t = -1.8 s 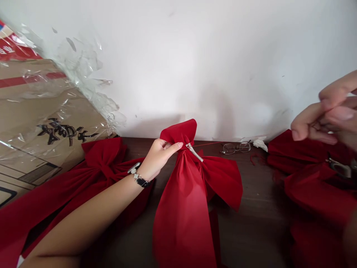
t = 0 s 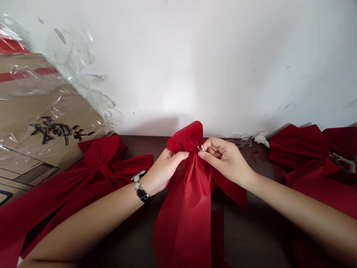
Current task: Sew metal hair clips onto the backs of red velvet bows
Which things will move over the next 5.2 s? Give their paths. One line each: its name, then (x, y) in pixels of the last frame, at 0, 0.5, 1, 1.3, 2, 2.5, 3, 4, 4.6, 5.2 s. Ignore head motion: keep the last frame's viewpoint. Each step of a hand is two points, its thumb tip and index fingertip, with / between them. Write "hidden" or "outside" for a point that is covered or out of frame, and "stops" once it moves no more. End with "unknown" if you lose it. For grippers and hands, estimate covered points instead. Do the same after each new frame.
silver metal hair clip: (201, 150) (203, 155) (201, 156) (202, 156) (201, 156) (202, 158) (204, 159) (206, 165) (206, 163) (208, 161)
sewing needle with red thread: hidden hidden (215, 148) (204, 157) (204, 161) (205, 163) (208, 164) hidden hidden hidden
left hand: (191, 150)/(196, 146) (200, 160)/(198, 154) (198, 159)/(194, 158) (198, 163)/(196, 165) (199, 166)/(195, 168) (200, 168)/(197, 167) (201, 171)/(198, 172) (199, 165)/(195, 164) (198, 165)/(191, 157) (201, 169)/(196, 161)
right hand: (199, 152)/(205, 156) (202, 155)/(205, 156) (216, 150)/(217, 152) (212, 161)/(212, 171) (214, 167)/(214, 179) (216, 168)/(217, 180) (215, 167)/(228, 191) (205, 185)/(222, 182) (210, 176)/(221, 183) (218, 172)/(221, 186)

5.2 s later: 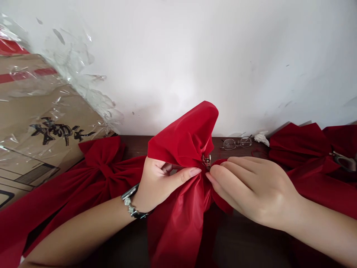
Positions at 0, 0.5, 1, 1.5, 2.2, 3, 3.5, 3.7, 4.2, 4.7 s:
silver metal hair clip: (207, 160) (213, 164) (211, 173) (210, 181) (205, 170) (219, 182) (217, 186) (211, 177) (211, 168) (202, 168)
right hand: (217, 171)/(221, 184) (211, 172)/(210, 161) (205, 173)/(213, 176) (203, 174)/(210, 175) (211, 174)/(206, 173) (211, 167)/(216, 170) (208, 171)/(211, 172) (205, 168)/(211, 167) (207, 157)/(213, 162) (218, 171)/(202, 160)

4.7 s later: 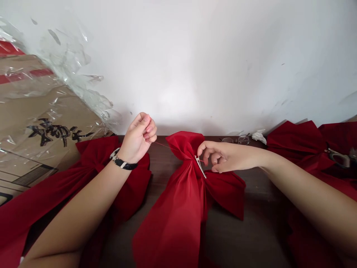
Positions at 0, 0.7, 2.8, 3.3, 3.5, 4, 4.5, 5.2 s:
red velvet bow: (187, 179) (185, 179) (194, 172) (196, 174) (196, 173) (207, 170) (207, 169) (203, 172)
silver metal hair clip: (200, 167) (195, 160) (209, 150) (212, 158) (214, 155) (226, 148) (228, 149) (213, 148)
sewing needle with red thread: (148, 128) (143, 125) hidden hidden hidden (158, 170) (157, 154) (187, 154)
left hand: (154, 115)/(147, 124) (147, 112)/(139, 120) unknown
right hand: (216, 169)/(200, 159) (218, 159)/(212, 159) (217, 159)/(212, 153) (219, 167)/(220, 163) (219, 164)/(217, 159) (225, 153)/(223, 154) (229, 154)/(228, 154) (214, 150)/(211, 151)

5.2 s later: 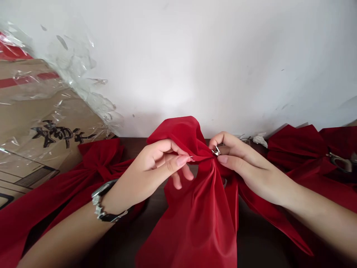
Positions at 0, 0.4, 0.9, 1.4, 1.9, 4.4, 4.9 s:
silver metal hair clip: (216, 151) (219, 149) (219, 157) (219, 153) (210, 151) (218, 161) (219, 160)
left hand: (188, 156)/(188, 163) (189, 154)/(191, 163) (185, 159)/(180, 180) (179, 157)/(173, 176) (186, 157)/(186, 160) unknown
right hand: (216, 153)/(214, 154) (220, 153)/(215, 153) (222, 160)/(217, 161) (220, 156)/(216, 157) (209, 154)/(206, 154) (223, 171)/(214, 164) (222, 171)/(214, 163)

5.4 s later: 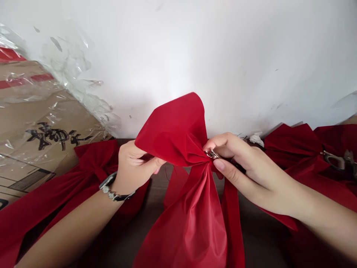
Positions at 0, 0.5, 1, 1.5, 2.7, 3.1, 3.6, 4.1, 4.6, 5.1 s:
red velvet bow: (195, 170) (193, 169) (193, 169) (193, 171) (191, 178) (192, 176) (196, 176) (198, 176) (198, 175) (194, 180)
silver metal hair clip: (212, 155) (206, 154) (202, 150) (203, 149) (206, 166) (207, 163) (209, 159) (212, 161) (210, 158) (205, 157)
left hand: (167, 157)/(158, 169) (166, 156)/(165, 173) (169, 152)/(167, 171) (177, 151)/(171, 169) (175, 167)/(169, 174) (173, 163)/(160, 181) (178, 169)/(177, 177) (187, 165)/(183, 169) (179, 160)/(171, 175) (181, 162)/(182, 169)
right hand: (214, 162)/(206, 156) (209, 160)/(203, 158) (206, 155)/(198, 153) (208, 152)/(199, 151) (215, 171)/(202, 169) (215, 169)/(201, 167) (214, 169)/(198, 153) (216, 169)/(193, 160) (214, 167)/(192, 154) (209, 162)/(192, 153)

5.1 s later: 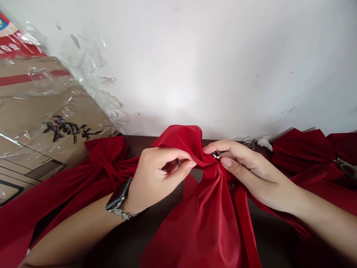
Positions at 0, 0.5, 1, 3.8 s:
silver metal hair clip: (217, 156) (217, 165) (223, 166) (226, 156)
left hand: (193, 160)/(194, 166) (192, 166)/(186, 180) (188, 170)/(177, 183) (184, 164)/(189, 164)
right hand: (221, 161)/(204, 151) (224, 175)/(203, 160) (231, 175)/(208, 160) (235, 167)/(212, 150)

